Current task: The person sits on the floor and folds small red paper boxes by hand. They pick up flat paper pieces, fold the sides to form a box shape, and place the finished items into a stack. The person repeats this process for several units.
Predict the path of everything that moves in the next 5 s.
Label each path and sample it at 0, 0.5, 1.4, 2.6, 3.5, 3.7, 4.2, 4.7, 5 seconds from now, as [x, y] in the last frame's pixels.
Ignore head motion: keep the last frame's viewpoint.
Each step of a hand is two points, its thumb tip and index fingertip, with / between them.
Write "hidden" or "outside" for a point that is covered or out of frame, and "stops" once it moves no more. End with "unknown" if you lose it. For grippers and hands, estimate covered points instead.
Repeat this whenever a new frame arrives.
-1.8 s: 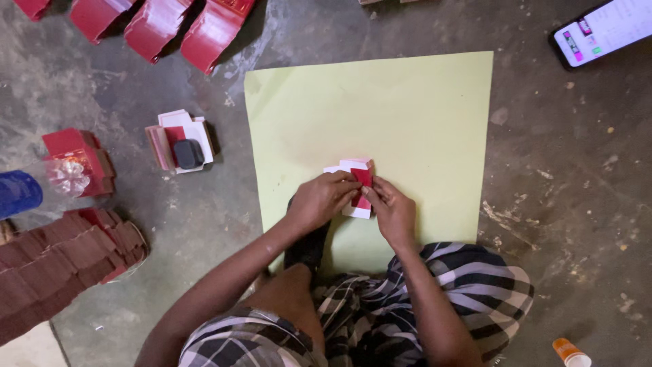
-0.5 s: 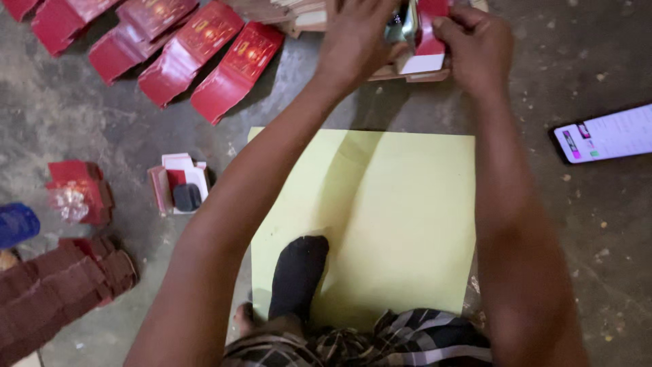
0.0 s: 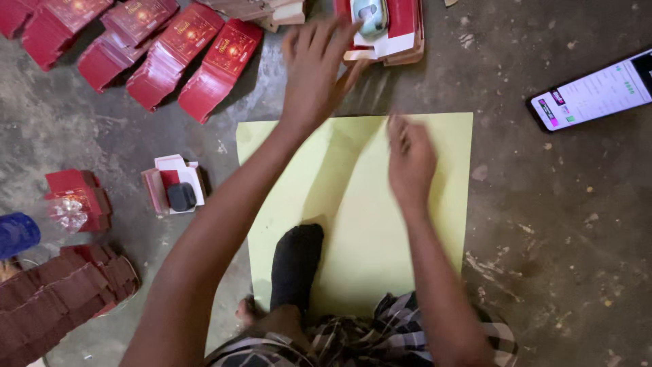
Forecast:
stack of red-and-white paper box blanks: [171, 183] [171, 183] [171, 183] [171, 184] [327, 257] [339, 255] [332, 250] [325, 257] [323, 257]
left hand: [364, 70]/[357, 29] [277, 219]/[277, 209] [155, 194]/[138, 183] [160, 188]/[150, 185] [319, 248]/[317, 229] [329, 261]/[330, 222] [319, 236]/[325, 222] [323, 237]/[329, 223] [320, 234]/[325, 219]
right hand: [395, 125]/[394, 123] [337, 261]/[339, 258] [187, 219]/[185, 194] [200, 253]/[201, 233] [342, 250]/[344, 223] [351, 241]/[352, 222] [350, 246]/[361, 221] [335, 243]/[343, 221] [335, 238]/[341, 221]

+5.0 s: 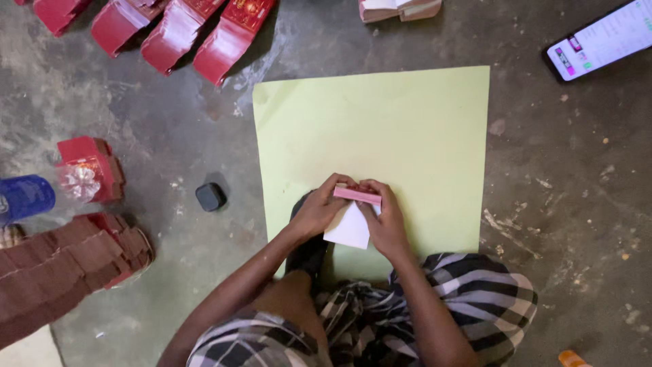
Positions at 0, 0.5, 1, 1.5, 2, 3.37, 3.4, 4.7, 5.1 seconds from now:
stack of red-and-white paper box blanks: [351, 214] [358, 207] [363, 201] [366, 187] [365, 195] [337, 186] [337, 189] [334, 201] [339, 192]
left hand: [348, 193]/[352, 179] [354, 190]/[356, 177] [362, 192]/[361, 171] [354, 171]/[345, 149] [344, 190]/[334, 163] [348, 197]/[346, 203] [348, 198]/[348, 203] [343, 204]/[344, 191] [340, 204]/[343, 195]
right hand: [362, 197]/[368, 181] [367, 195]/[372, 181] [372, 190]/[378, 173] [382, 187]/[380, 177] [376, 193]/[375, 183] [345, 228]/[350, 215] [346, 227]/[349, 214] [366, 198]/[369, 187] [359, 201]/[369, 182]

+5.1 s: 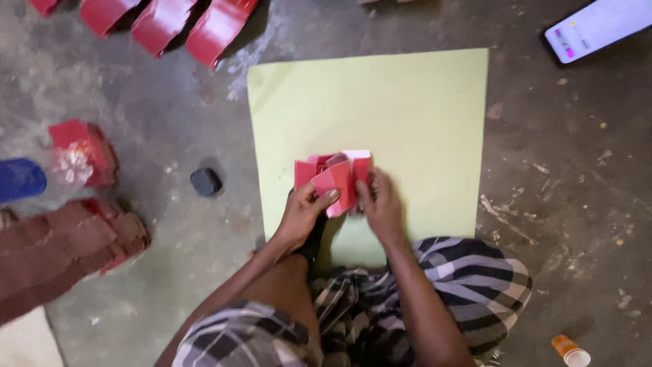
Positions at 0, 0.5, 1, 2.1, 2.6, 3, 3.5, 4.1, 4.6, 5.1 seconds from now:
left hand: [335, 192]/[338, 184] [337, 190]/[341, 179] [340, 187]/[338, 162] [344, 189]/[345, 179] [338, 192]/[342, 187] [335, 196]/[340, 192] [335, 195]/[334, 199] [335, 195]/[339, 193] stops
right hand: [354, 189]/[365, 170] [359, 183]/[366, 169] [377, 185]/[380, 168] [370, 198]/[367, 191] [367, 200]/[364, 191] [358, 192]/[364, 179] [361, 189]/[367, 175] stops

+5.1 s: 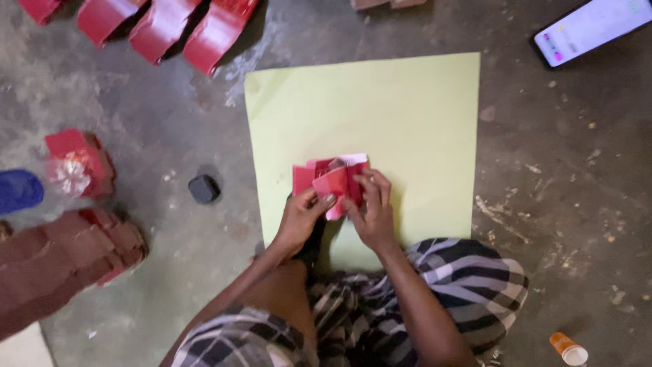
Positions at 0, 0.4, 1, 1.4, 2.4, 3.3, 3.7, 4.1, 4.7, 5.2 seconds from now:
right hand: [356, 189]/[362, 177] [356, 189]/[363, 175] [350, 195]/[360, 176] [354, 192]/[364, 175] [350, 224]/[350, 213] [355, 190]/[361, 179] stops

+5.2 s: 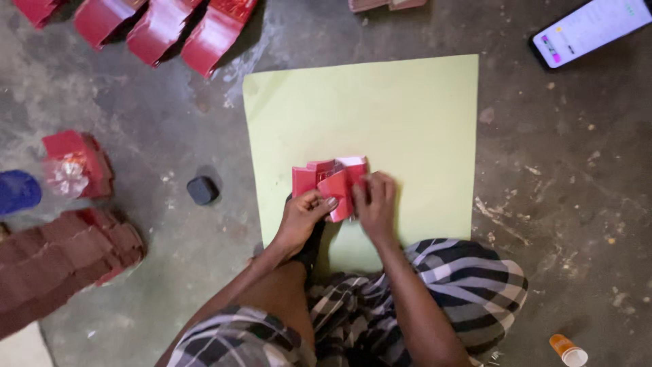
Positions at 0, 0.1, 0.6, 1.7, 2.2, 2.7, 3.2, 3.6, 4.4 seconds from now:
right hand: [350, 192]/[359, 179] [351, 190]/[359, 179] [349, 194]/[358, 180] [359, 216]/[356, 207] [347, 193]/[355, 176] [346, 189]/[359, 170] [349, 183]/[379, 153] [345, 187]/[378, 154] [344, 190]/[378, 153]

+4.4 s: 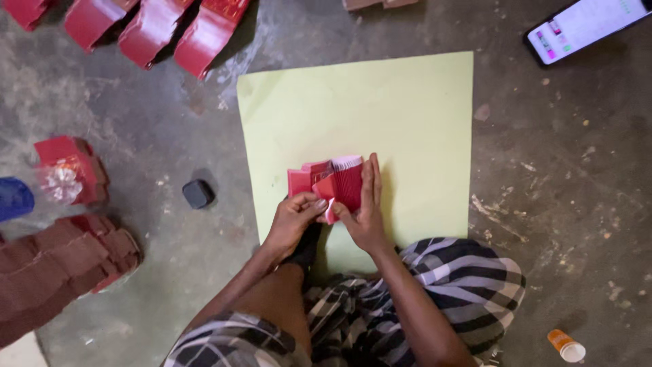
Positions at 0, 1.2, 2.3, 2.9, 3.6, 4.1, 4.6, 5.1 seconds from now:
stack of red-and-white paper box blanks: [330, 185] [331, 180] [344, 189] [337, 184] [334, 189] [336, 184] [332, 186] [334, 188]
left hand: [323, 201]/[326, 200] [322, 199]/[325, 199] [337, 184]/[331, 157] [324, 194]/[332, 197] [316, 193]/[323, 185] [318, 200]/[324, 195] [319, 202]/[323, 200] [320, 203]/[323, 203]
right hand: [342, 192]/[375, 156] [341, 190]/[376, 155] [358, 198]/[358, 180] [330, 214]/[328, 202] [344, 213]/[345, 196] [341, 190]/[369, 158] [336, 191]/[372, 157] [335, 194]/[371, 156]

